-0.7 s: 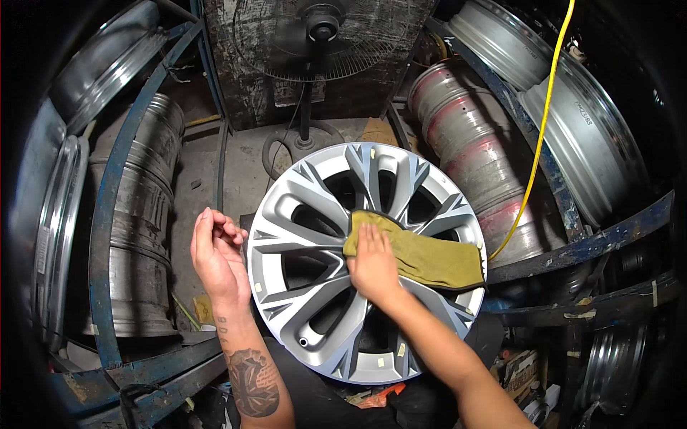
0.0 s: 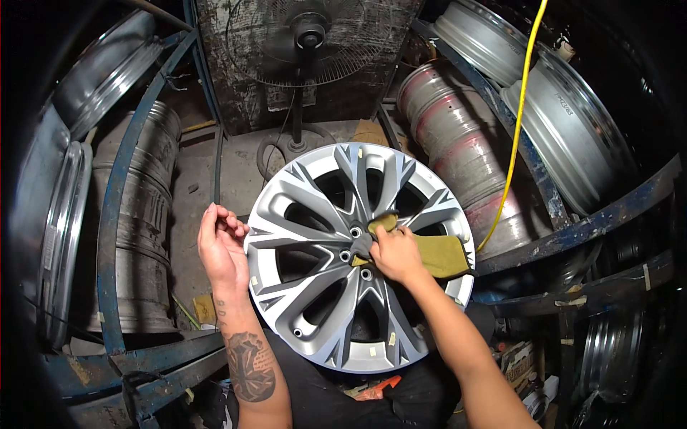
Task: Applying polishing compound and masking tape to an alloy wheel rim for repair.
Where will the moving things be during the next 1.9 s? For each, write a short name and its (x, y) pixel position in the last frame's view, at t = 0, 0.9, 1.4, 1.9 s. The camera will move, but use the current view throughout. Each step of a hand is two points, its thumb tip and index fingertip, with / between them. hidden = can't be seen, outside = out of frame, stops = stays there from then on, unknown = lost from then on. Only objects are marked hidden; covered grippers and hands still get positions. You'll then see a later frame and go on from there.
olive-yellow polishing cloth: (421, 250) (408, 261) (445, 211) (415, 193)
left hand: (209, 207)/(221, 214) (222, 204)/(231, 212) (249, 196)/(261, 206) (240, 198)/(251, 206)
right hand: (375, 245)/(382, 238) (351, 263)/(357, 258) (429, 165)/(430, 171) (363, 170)/(374, 158)

